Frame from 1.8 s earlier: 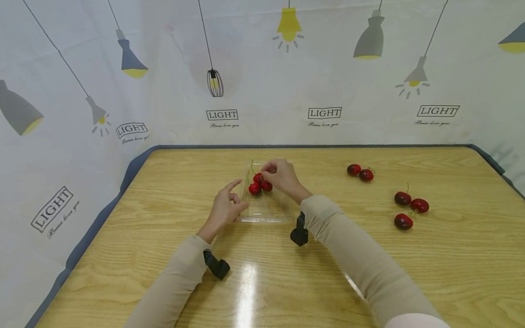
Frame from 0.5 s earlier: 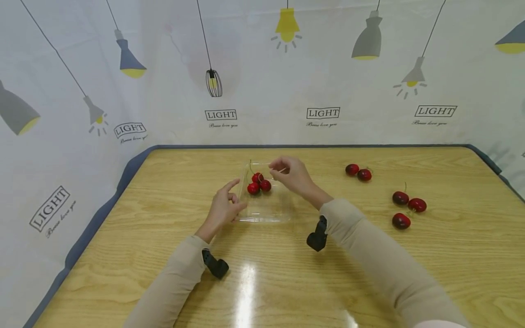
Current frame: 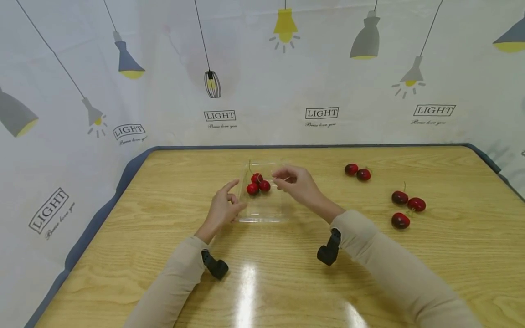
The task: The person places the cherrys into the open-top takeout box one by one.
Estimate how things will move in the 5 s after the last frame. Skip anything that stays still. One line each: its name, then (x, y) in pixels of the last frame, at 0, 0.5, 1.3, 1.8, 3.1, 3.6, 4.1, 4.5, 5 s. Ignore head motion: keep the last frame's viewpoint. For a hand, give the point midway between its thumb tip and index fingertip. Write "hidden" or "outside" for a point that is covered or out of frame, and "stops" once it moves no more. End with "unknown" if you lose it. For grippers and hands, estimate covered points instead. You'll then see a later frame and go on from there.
right hand: (274, 178) (295, 183) (325, 178) (344, 176) (396, 191) (406, 200) (404, 208) (403, 212) (400, 211)

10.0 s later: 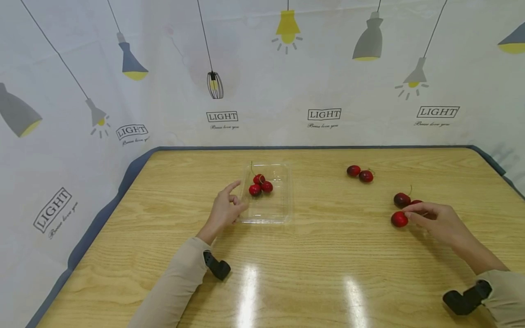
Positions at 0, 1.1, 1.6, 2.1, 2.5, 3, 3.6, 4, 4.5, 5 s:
dark red cherry with stem: (399, 219) (396, 214) (391, 210) (383, 208) (377, 204) (371, 196) (362, 186) (353, 184) (334, 178) (315, 179)
right hand: (399, 210) (397, 207) (392, 204) (386, 202) (379, 199) (372, 191) (363, 182) (353, 178) (335, 173) (318, 175)

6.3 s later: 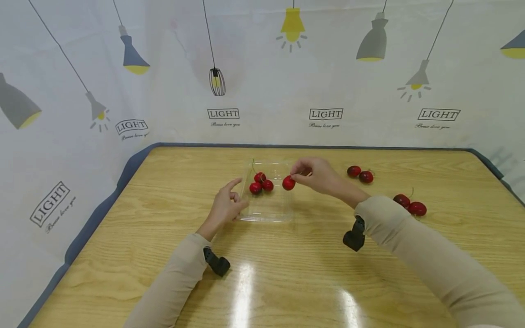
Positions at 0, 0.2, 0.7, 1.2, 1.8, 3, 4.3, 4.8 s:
dark red cherry with stem: (289, 183) (286, 182) (284, 180) (279, 176) (276, 173) (272, 174) (274, 177) (275, 178)
right hand: (292, 177) (289, 177) (284, 173) (279, 168) (275, 165) stops

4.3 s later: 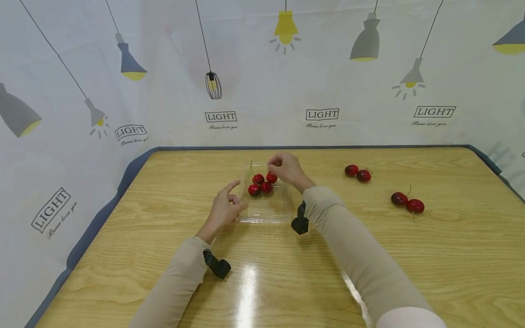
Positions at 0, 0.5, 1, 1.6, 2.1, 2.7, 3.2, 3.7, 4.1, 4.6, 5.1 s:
right hand: (269, 167) (270, 167) (271, 166) (270, 164) (269, 164) (278, 164) (285, 161) (297, 166) (312, 172) (335, 174) (361, 176)

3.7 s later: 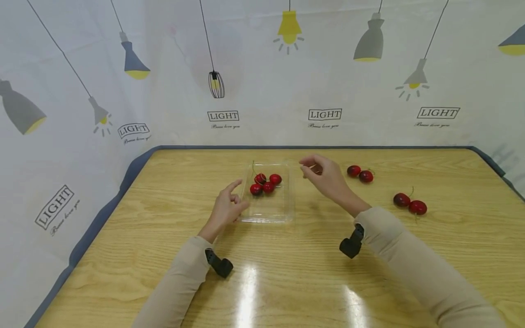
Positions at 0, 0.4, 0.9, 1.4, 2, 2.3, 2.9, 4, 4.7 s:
right hand: (299, 166) (314, 172) (337, 174) (364, 177) (401, 187) (408, 190) (414, 201) (409, 215) (407, 216)

